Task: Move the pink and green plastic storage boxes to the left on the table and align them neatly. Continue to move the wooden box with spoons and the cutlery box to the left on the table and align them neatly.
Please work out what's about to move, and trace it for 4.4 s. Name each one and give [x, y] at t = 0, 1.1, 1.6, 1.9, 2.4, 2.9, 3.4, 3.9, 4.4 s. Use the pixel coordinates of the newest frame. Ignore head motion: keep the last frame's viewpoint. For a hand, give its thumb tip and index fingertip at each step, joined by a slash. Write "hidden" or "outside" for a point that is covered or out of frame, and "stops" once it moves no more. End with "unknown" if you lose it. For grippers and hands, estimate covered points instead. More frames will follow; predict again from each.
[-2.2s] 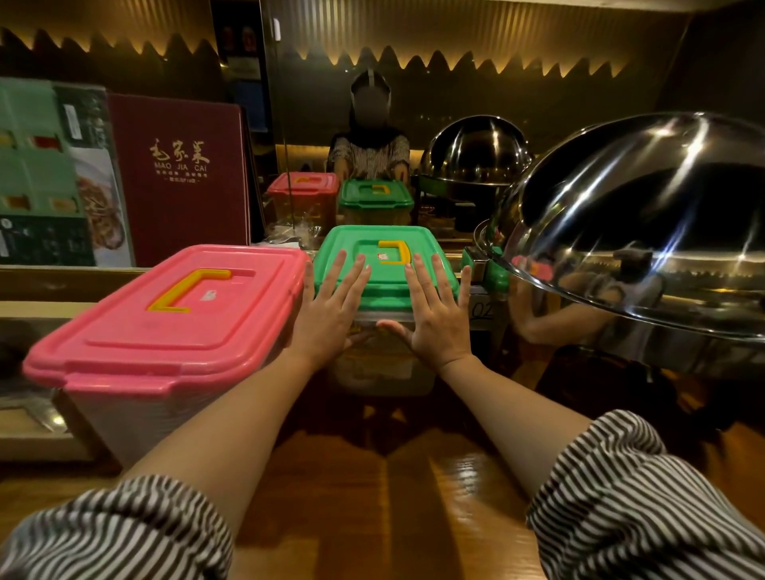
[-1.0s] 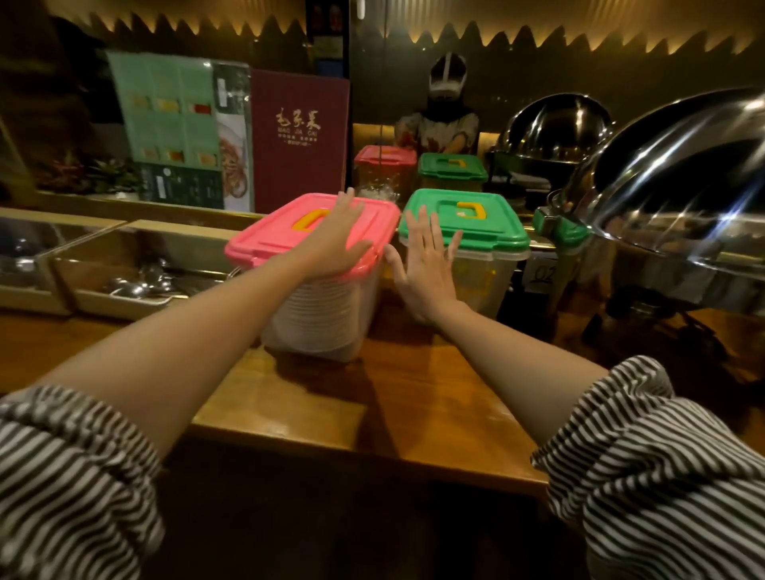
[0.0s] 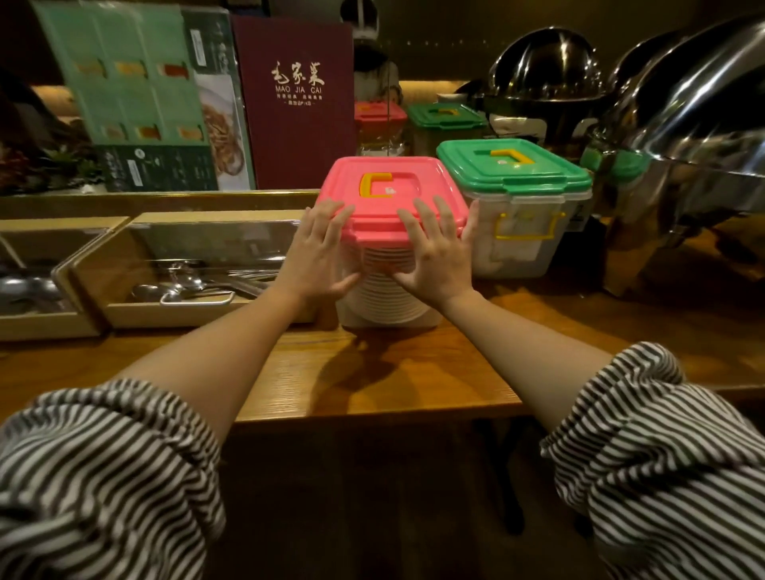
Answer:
pink-lidded plastic storage box: [390, 237] [390, 222] [390, 210] stops
wooden cutlery box with a few utensils: [197, 270] [197, 270] [197, 270] [197, 270] [197, 270] [197, 270] [197, 270] [215, 270] [221, 264]
left hand: [365, 271]/[348, 208] [379, 245]/[356, 194] [373, 237]/[355, 181] [373, 230]/[355, 177] [373, 229]/[355, 175] [316, 224]/[288, 179] [167, 302]/[109, 238] [152, 311]/[68, 275] [168, 305]/[87, 277]
right hand: [388, 270]/[404, 212] [398, 236]/[409, 193] [398, 226]/[407, 184] [401, 223]/[408, 181] [402, 228]/[406, 182] [342, 216]/[357, 180] [251, 272]/[293, 223] [238, 286]/[317, 276] [245, 261]/[321, 272]

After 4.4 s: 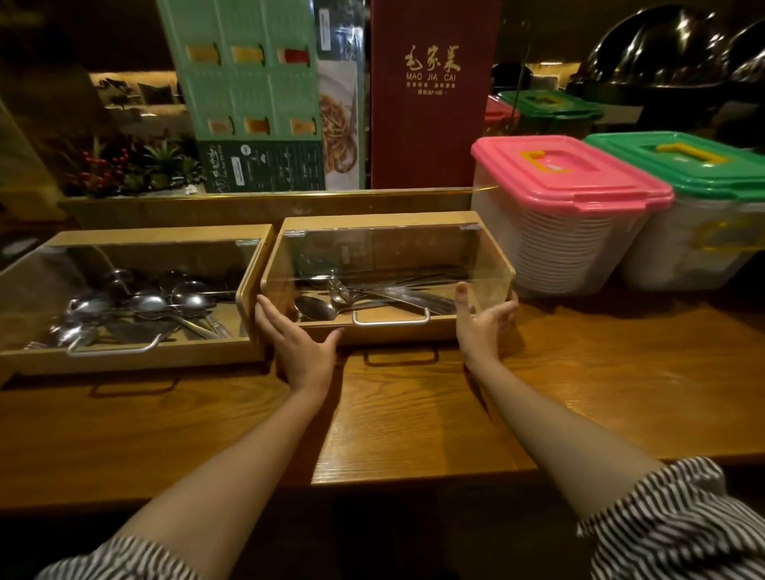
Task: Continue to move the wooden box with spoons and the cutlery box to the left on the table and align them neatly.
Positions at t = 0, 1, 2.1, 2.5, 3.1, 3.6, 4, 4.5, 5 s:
wooden cutlery box with a few utensils: [385, 279] [390, 244] [392, 228] stops
wooden cutlery box full of ladles: [137, 299] [137, 299] [137, 299] [137, 299] [137, 299] [137, 299] [137, 299] [137, 299] [158, 297]
left hand: [341, 328]/[262, 298] [353, 282]/[284, 253] [358, 262]/[293, 237] [360, 259]/[295, 236] [359, 265]/[296, 237] [333, 272]/[292, 236] [287, 251]/[242, 204] [91, 294]/[24, 259] [67, 338]/outside
right hand: [457, 281]/[505, 289] [450, 237]/[503, 252] [448, 221]/[495, 233] [447, 224]/[496, 232] [448, 227]/[492, 239] [413, 264]/[464, 249] [319, 285]/[370, 259] [196, 303]/[251, 275] [163, 321]/[259, 301]

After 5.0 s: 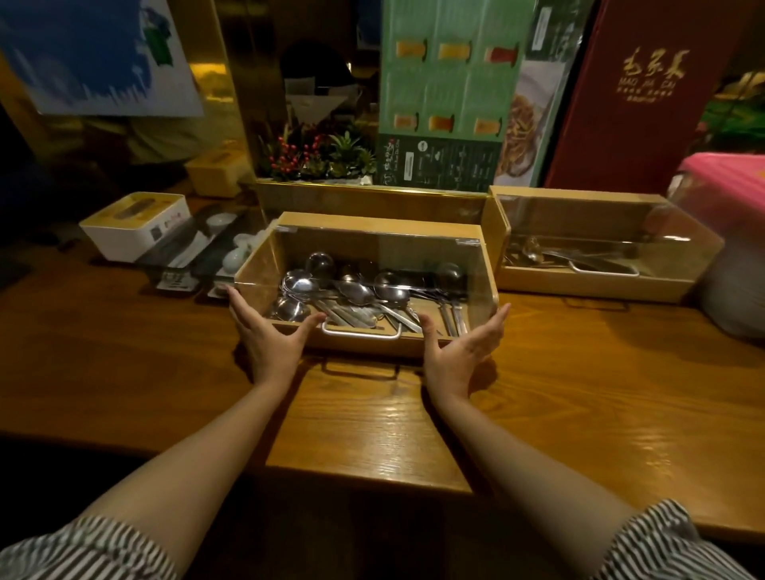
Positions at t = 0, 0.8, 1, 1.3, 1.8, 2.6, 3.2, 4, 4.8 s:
wooden cutlery box full of ladles: [368, 285] [379, 280] [379, 276] [381, 269] [389, 254] [399, 236] [400, 231] stops
left hand: [325, 315]/[234, 287] [342, 308]/[252, 287] [341, 303]/[255, 280] [342, 292]/[261, 269] [352, 273]/[278, 251] [367, 252]/[300, 232] [372, 245]/[305, 225] [351, 258]/[295, 220] [186, 265]/[173, 242]
right hand: [417, 313]/[501, 305] [437, 298]/[502, 286] [435, 294]/[500, 281] [434, 285]/[496, 270] [439, 267]/[500, 258] [445, 249]/[514, 244] [446, 241]/[515, 240] [410, 248]/[465, 224] [224, 282]/[250, 242]

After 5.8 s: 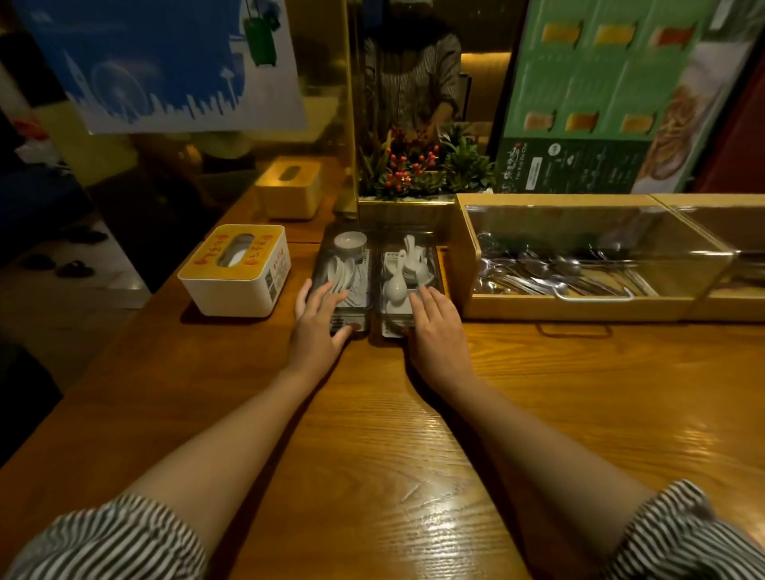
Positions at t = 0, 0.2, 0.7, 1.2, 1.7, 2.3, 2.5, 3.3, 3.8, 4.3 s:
dark clear case with white spoons and saucers: [410, 281] [417, 277] [423, 273] stops
dark clear case with white spoons and a cup: [345, 279] [354, 274] [360, 271] stops
white tissue box with yellow lid: [237, 270] [237, 270] [237, 270] [237, 270] [237, 270] [237, 270] [237, 270] [285, 257] [299, 245] [311, 242]
left hand: [349, 327]/[343, 291] [356, 321]/[351, 286] [367, 318]/[359, 285] [372, 318]/[365, 285] [365, 313]/[358, 283] [258, 338]/[223, 294] [228, 330]/[183, 279] [256, 295]/[238, 248] [294, 286]/[274, 232] [297, 282]/[294, 237]
right hand: [411, 331]/[416, 294] [418, 327]/[422, 290] [425, 322]/[430, 284] [430, 323]/[434, 282] [398, 321]/[416, 271] [332, 321]/[347, 267] [298, 314]/[312, 261] [279, 281]/[294, 246] [286, 275]/[318, 222] [312, 300]/[353, 251]

